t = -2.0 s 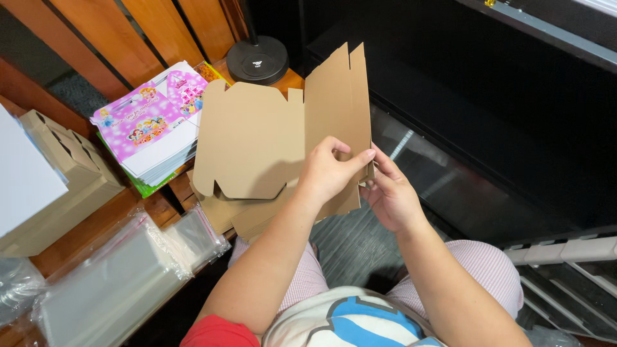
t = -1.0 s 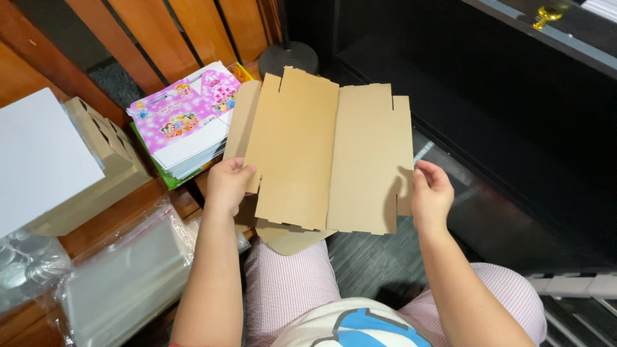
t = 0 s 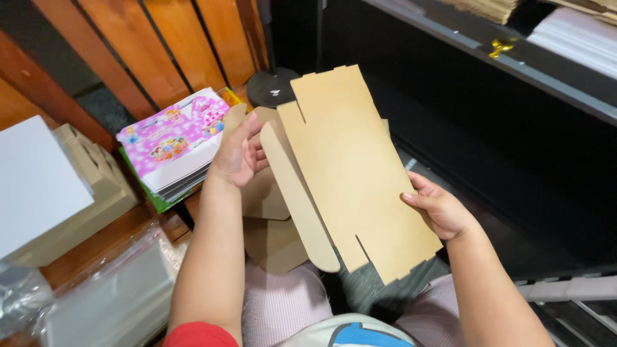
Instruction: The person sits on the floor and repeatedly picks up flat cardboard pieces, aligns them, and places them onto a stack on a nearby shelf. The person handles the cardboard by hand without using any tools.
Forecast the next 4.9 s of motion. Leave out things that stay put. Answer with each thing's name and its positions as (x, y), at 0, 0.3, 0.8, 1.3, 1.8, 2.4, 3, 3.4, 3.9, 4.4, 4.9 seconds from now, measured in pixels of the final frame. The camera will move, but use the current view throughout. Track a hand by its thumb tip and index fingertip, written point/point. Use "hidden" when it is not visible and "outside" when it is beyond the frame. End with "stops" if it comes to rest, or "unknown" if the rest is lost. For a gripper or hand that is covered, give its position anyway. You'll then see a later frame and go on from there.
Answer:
flat brown cardboard box blank: (347, 173) (361, 187) (389, 163) (561, 95) outside outside outside outside outside stops
flat brown cardboard box blank: (265, 183) (265, 183) (265, 183) (265, 183) (265, 183) (265, 183) (265, 183) (265, 183) (265, 183) (265, 183) (316, 171)
left hand: (257, 121)/(271, 131) (306, 148)/(308, 146) (306, 162)/(303, 145) (438, 101)/(446, 70) outside outside outside outside outside (356, 168)/(357, 159) (354, 258)/(356, 223)
right hand: (400, 200)/(393, 177) (428, 210)/(413, 185) (613, 231)/(525, 185) outside outside outside outside outside outside (490, 142)/(490, 136) (400, 214)/(403, 207)

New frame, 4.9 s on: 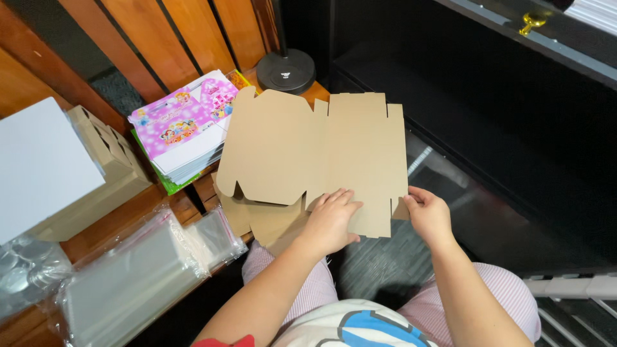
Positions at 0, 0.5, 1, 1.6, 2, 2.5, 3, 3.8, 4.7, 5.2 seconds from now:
flat brown cardboard box blank: (318, 157) (320, 155) (320, 148) (320, 144) (287, 145) (291, 155) (292, 157) (306, 146) (361, 81) outside
flat brown cardboard box blank: hidden hidden hidden (356, 160) (351, 163) (398, 136) stops
left hand: (358, 246)/(361, 211) (377, 226)/(369, 201) (395, 187)/(373, 169) (325, 170)/(327, 170) (250, 179)/(252, 171) (253, 184)/(250, 183) (247, 189)/(251, 190) (269, 184)/(280, 184) (348, 189)/(365, 192) outside
right hand: (409, 204)/(413, 196) (418, 193)/(416, 180) (390, 170)/(383, 155) (408, 181)/(408, 163) (409, 199)/(413, 182) (379, 173)/(387, 157) (327, 152)/(326, 157) (349, 147)/(340, 155) (439, 151)/(432, 131) outside

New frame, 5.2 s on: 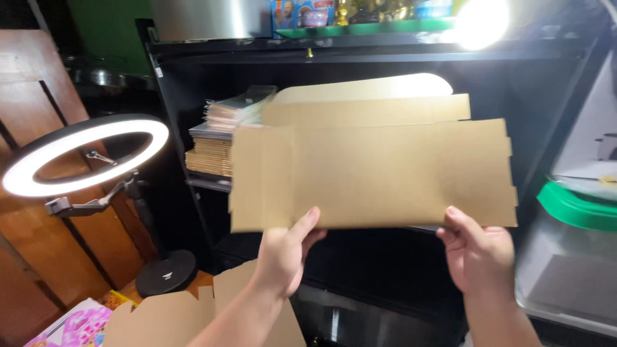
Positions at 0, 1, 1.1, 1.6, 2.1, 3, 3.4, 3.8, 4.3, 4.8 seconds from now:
flat brown cardboard box blank: (371, 164) (413, 144) (413, 145) (402, 151) (398, 155) (379, 158) stops
flat brown cardboard box blank: (202, 316) (202, 316) (202, 316) (202, 316) (202, 316) (202, 316) (202, 316) (176, 344) (177, 345) (169, 342)
left hand: (318, 219)/(319, 215) (365, 151)/(350, 145) (362, 155)/(348, 149) (357, 168)/(341, 159) (353, 171)/(338, 163) (289, 208)/(273, 196) outside/(199, 342) outside outside (270, 342)/(257, 336)
right hand: (450, 217)/(458, 204) (476, 165)/(504, 136) (469, 164)/(481, 149) (460, 176)/(471, 174) (466, 183)/(470, 181) (397, 197)/(399, 175) (309, 317)/(312, 303) outside/(309, 333) outside/(305, 335) (293, 334)/(289, 325)

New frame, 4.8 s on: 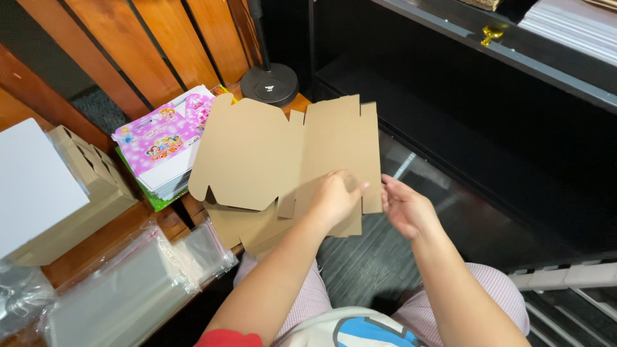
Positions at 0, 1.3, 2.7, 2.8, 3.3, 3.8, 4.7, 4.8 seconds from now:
flat brown cardboard box blank: (294, 159) (298, 154) (271, 153) (277, 145) (305, 156) (339, 157) (464, 113) (538, 82)
left hand: (364, 189)/(350, 179) (351, 166)/(336, 169) (240, 176)/(240, 180) (247, 175)/(246, 180) (296, 189)/(293, 191) (254, 147)/(226, 153) (338, 125)/(328, 96) (392, 85)/(381, 55)
right hand: (387, 191)/(383, 181) (350, 175)/(346, 158) (356, 191)/(355, 173) (354, 192)/(341, 176) (351, 187)/(364, 176) (404, 181)/(410, 166) (606, 200)/outside outside

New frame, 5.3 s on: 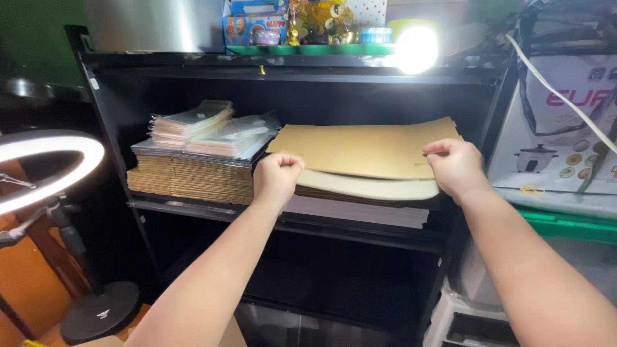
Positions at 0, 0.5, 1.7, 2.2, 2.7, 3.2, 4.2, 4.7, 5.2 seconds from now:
flat brown cardboard box blank: (362, 156) (359, 151) (358, 162) (343, 175) stops
left hand: (307, 168)/(302, 165) (328, 176)/(308, 156) (325, 189)/(305, 172) (253, 235)/(238, 220) outside outside outside outside outside
right hand: (424, 163)/(423, 152) (413, 157)/(410, 156) (410, 174)/(410, 173) (357, 199)/(355, 191) outside/(268, 344) outside outside outside (234, 344)/outside

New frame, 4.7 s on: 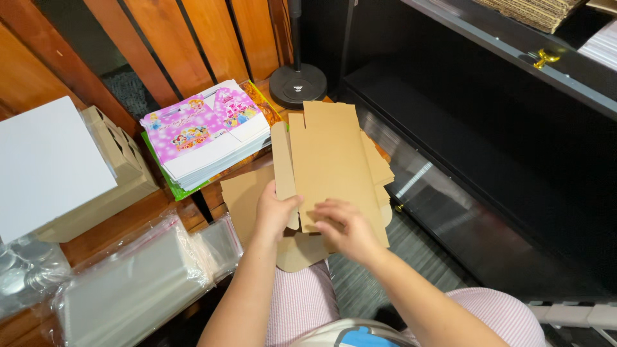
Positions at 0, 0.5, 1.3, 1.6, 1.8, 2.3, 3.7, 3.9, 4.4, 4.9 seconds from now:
flat brown cardboard box blank: (326, 169) (369, 203) (470, 139) (513, 138) (577, 124) outside outside outside outside outside
left hand: (303, 200)/(289, 188) (303, 203)/(298, 168) (276, 220)/(319, 194) (322, 197)/(325, 204) (351, 177)/(353, 187) outside outside outside outside outside
right hand: (317, 227)/(316, 215) (411, 179)/(403, 178) (461, 191)/(472, 175) (482, 207)/(471, 198) (580, 219)/(562, 202) outside outside outside outside outside

